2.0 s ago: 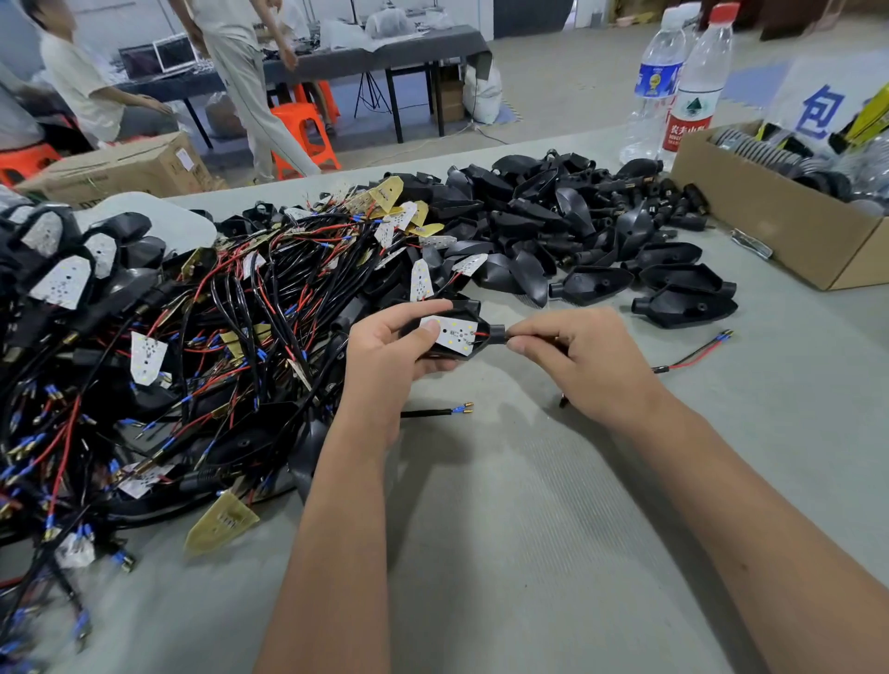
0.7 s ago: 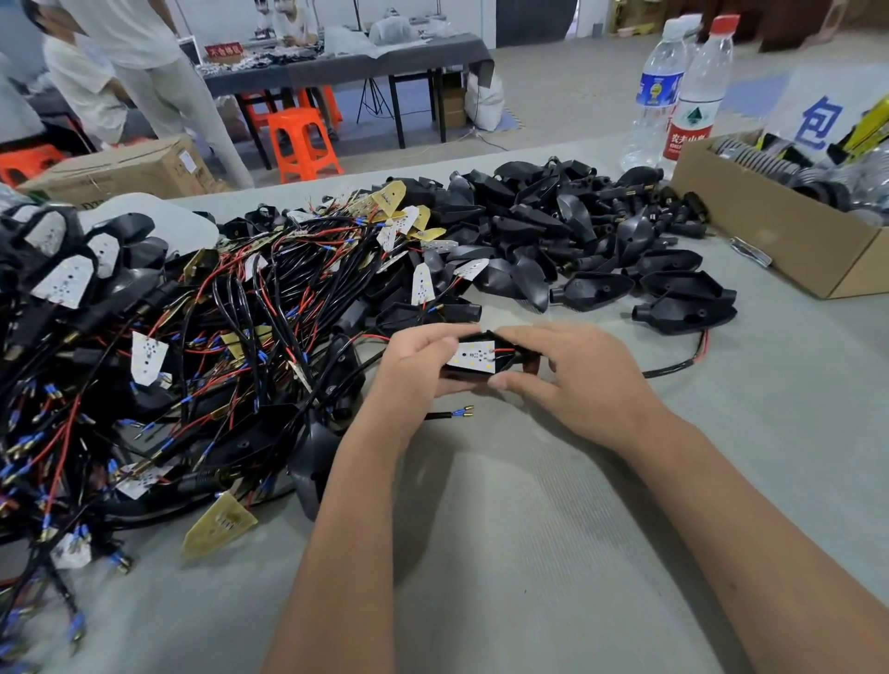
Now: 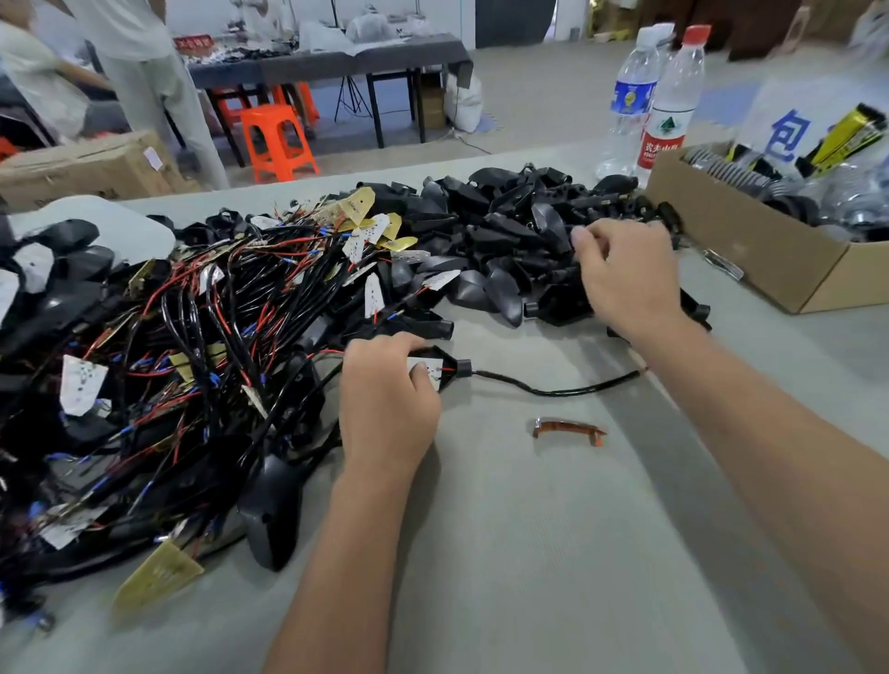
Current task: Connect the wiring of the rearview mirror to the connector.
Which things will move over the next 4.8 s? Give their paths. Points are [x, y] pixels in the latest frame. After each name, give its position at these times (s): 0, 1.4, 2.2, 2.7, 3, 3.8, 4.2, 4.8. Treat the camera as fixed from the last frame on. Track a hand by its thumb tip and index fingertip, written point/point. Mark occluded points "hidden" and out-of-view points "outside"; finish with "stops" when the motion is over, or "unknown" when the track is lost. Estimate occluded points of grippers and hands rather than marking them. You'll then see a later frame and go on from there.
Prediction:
black mirror housing with white LED board and cable: [433, 368] [361, 384] stops
black cylindrical connector stem with brass thread: hidden [578, 333] [599, 345] [584, 337] [578, 341] [558, 346] [573, 333] [587, 330]
left hand: [412, 369]/[420, 342] [528, 348]/[553, 358] [534, 354]/[537, 358] [536, 355]/[531, 360] [532, 355]/[524, 358] [509, 359]/[495, 349] [528, 358]/[506, 346] [476, 306]/[503, 309]
right hand: [579, 226]/[580, 257] [588, 323]/[578, 322] [615, 292]/[571, 312] [601, 298]/[571, 323] [593, 302]/[565, 324] [559, 324]/[552, 330] [551, 342]/[555, 330] [556, 335]/[571, 328]

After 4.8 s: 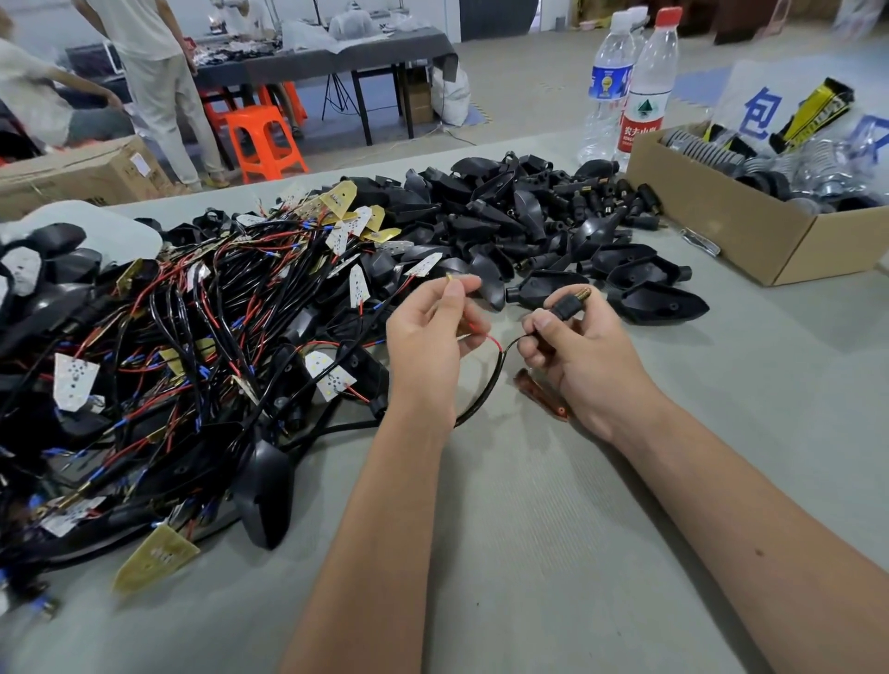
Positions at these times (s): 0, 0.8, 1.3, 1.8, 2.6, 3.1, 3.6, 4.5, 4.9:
black cylindrical connector stem with brass thread: [564, 308] [559, 309] [556, 309] [548, 305] [550, 305] [551, 310] stops
left hand: [455, 290]/[481, 291] [520, 322]/[520, 354] [528, 319]/[521, 326] [507, 322]/[522, 317] [512, 336]/[525, 338] [514, 348]/[528, 350] [520, 337]/[526, 348] [520, 352]/[532, 360] [515, 333]/[527, 340]
right hand: [535, 316]/[548, 308] [541, 299]/[540, 313] [541, 306]/[553, 296] [561, 292]/[551, 290] [561, 285]/[561, 292] [558, 285]/[561, 299] [556, 287]/[558, 304] [549, 294]/[550, 306] [557, 294]/[551, 299]

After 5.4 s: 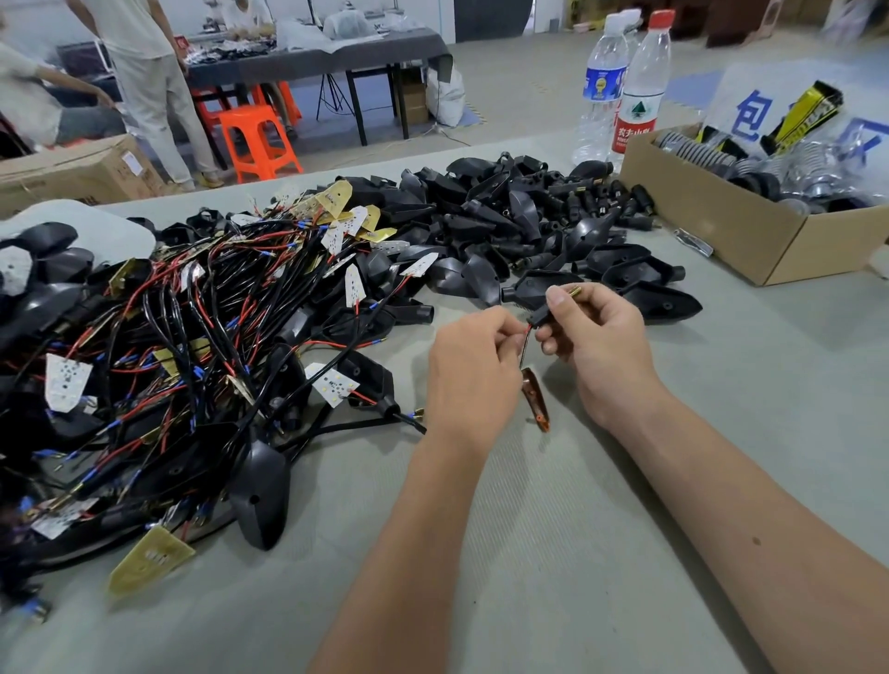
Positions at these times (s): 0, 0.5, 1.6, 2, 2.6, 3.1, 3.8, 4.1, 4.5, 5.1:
black mirror housing with white LED board and cable: [356, 381] [350, 379] [355, 383] [355, 382] [357, 384] [357, 385] [367, 386] [366, 385] [367, 386] [368, 394]
black cylindrical connector stem with brass thread: [542, 314] [537, 315] [532, 318] [526, 314] [528, 324] [525, 324] [550, 311] [548, 309] [538, 313] [536, 307]
left hand: [513, 336]/[526, 339] [508, 330]/[517, 336] [511, 333]/[478, 334] [500, 353]/[482, 342] [508, 346]/[493, 334] [481, 306]/[486, 309] [500, 348]/[508, 345] [507, 330]/[505, 340] [505, 326]/[509, 335] [494, 319]/[508, 319]
right hand: [549, 293]/[546, 303] [548, 289]/[543, 305] [540, 292]/[536, 306] [539, 297]/[532, 299] [535, 300]/[528, 300] [532, 295]/[531, 300] [561, 288]/[557, 295] [560, 288]/[554, 294] [550, 288]/[545, 293] [550, 286]/[547, 284]

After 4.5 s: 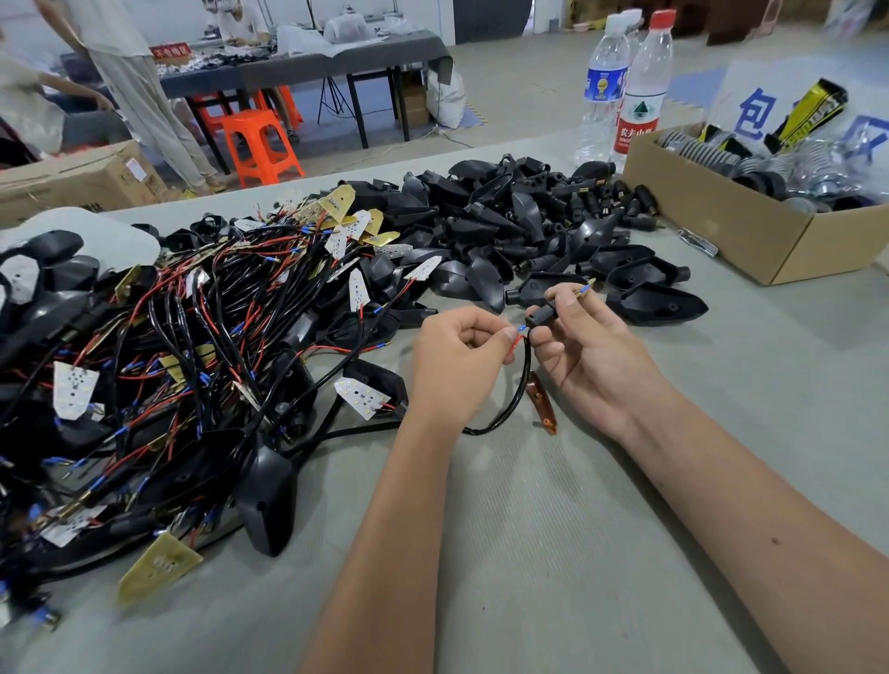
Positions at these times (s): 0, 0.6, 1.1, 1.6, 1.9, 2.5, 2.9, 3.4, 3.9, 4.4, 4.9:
black mirror housing with white LED board and cable: [372, 391] [374, 398] [368, 401] [364, 400] [364, 402] [367, 401] [367, 401] [366, 400] [367, 402] [349, 405] [349, 404]
left hand: [510, 330]/[514, 338] [499, 322]/[513, 322] [512, 329]/[519, 338] [503, 322]/[505, 337] [496, 327]/[506, 333] [504, 334]/[510, 335] [511, 332]/[513, 332] [522, 336]/[525, 325] [524, 323]/[526, 326] [519, 337]/[496, 324] [539, 337]/[527, 325]
right hand: [554, 291]/[550, 296] [554, 288]/[551, 287] [550, 293]/[544, 290] [549, 295]/[544, 291] [542, 300]/[537, 294] [549, 298]/[544, 292] [547, 301]/[537, 291] [552, 294]/[544, 287] [563, 288]/[554, 285] [549, 294]/[545, 296] [573, 279]/[540, 301]

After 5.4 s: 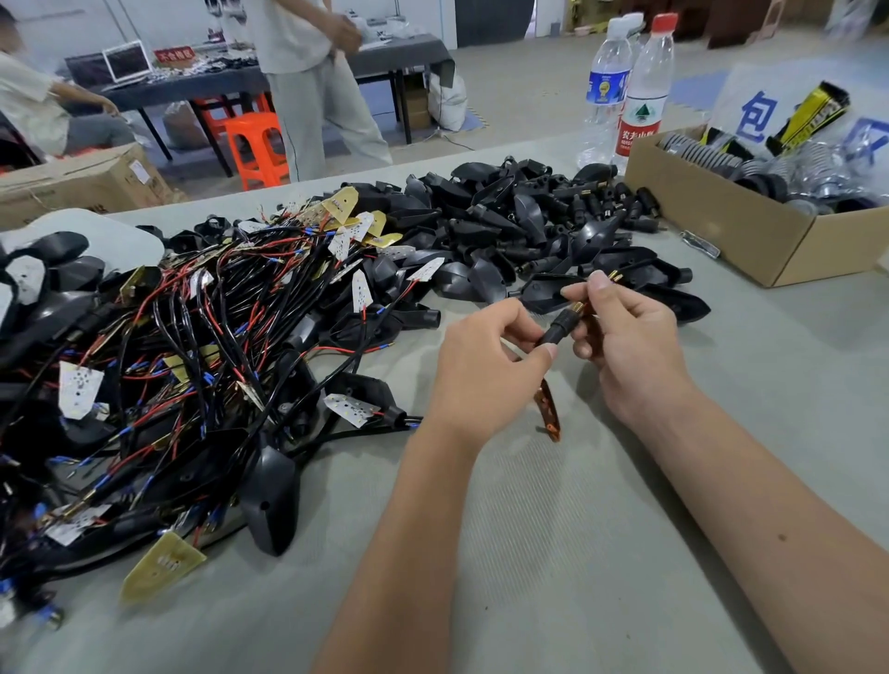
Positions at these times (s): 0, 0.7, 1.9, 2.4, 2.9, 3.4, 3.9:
black mirror housing with white LED board and cable: [360, 402] [363, 394] [363, 392] [352, 386] [350, 382] [349, 385] [360, 383]
black cylindrical connector stem with brass thread: [560, 328] [568, 303] [564, 299] [555, 303] [553, 317] [535, 329] [536, 315]
left hand: [545, 347]/[537, 349] [522, 342]/[529, 344] [504, 327]/[515, 332] [492, 324]/[503, 333] [493, 321]/[504, 327] [539, 337]/[535, 328] [523, 338]/[513, 328]
right hand: [593, 277]/[563, 298] [600, 274]/[586, 287] [589, 281]/[581, 287] [580, 288]/[575, 290] [580, 288]/[580, 316] [581, 283]/[566, 303] [582, 281]/[564, 292]

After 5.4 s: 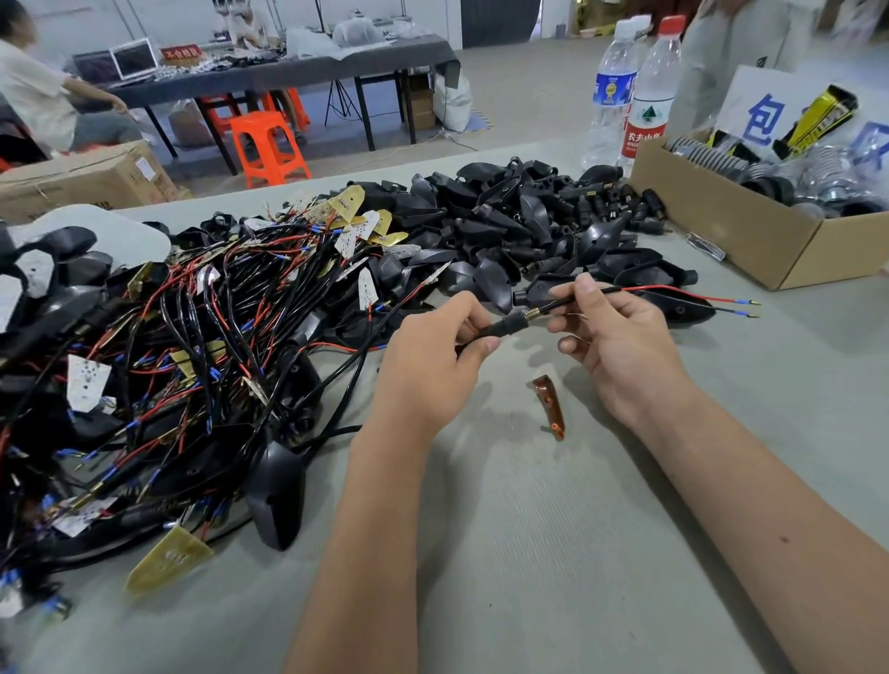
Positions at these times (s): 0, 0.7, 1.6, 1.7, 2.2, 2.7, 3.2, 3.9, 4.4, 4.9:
black mirror housing with white LED board and cable: [417, 338] [465, 350] [452, 346] [451, 344] [453, 334] [454, 332] [451, 333] [476, 328] [469, 328] [447, 334]
black cylindrical connector stem with brass thread: [506, 325] [506, 327] [509, 328] [508, 328] [508, 322] [512, 320] [506, 324] [533, 320] [525, 321] [503, 321]
left hand: [491, 338]/[486, 334] [501, 350]/[491, 324] [467, 332]/[479, 341] [466, 331]/[478, 342] [499, 340]/[478, 306] [439, 315]/[455, 332] [444, 333]/[454, 321] [465, 330]/[432, 328] [455, 326]/[434, 320] [437, 339]/[434, 334]
right hand: [578, 281]/[552, 299] [526, 316]/[517, 312] [533, 322]/[525, 303] [532, 324]/[525, 304] [534, 324]/[532, 303] [535, 324]/[536, 303] [530, 329]/[528, 309] [518, 324]/[522, 309] [543, 303]/[516, 314] [595, 284]/[558, 303]

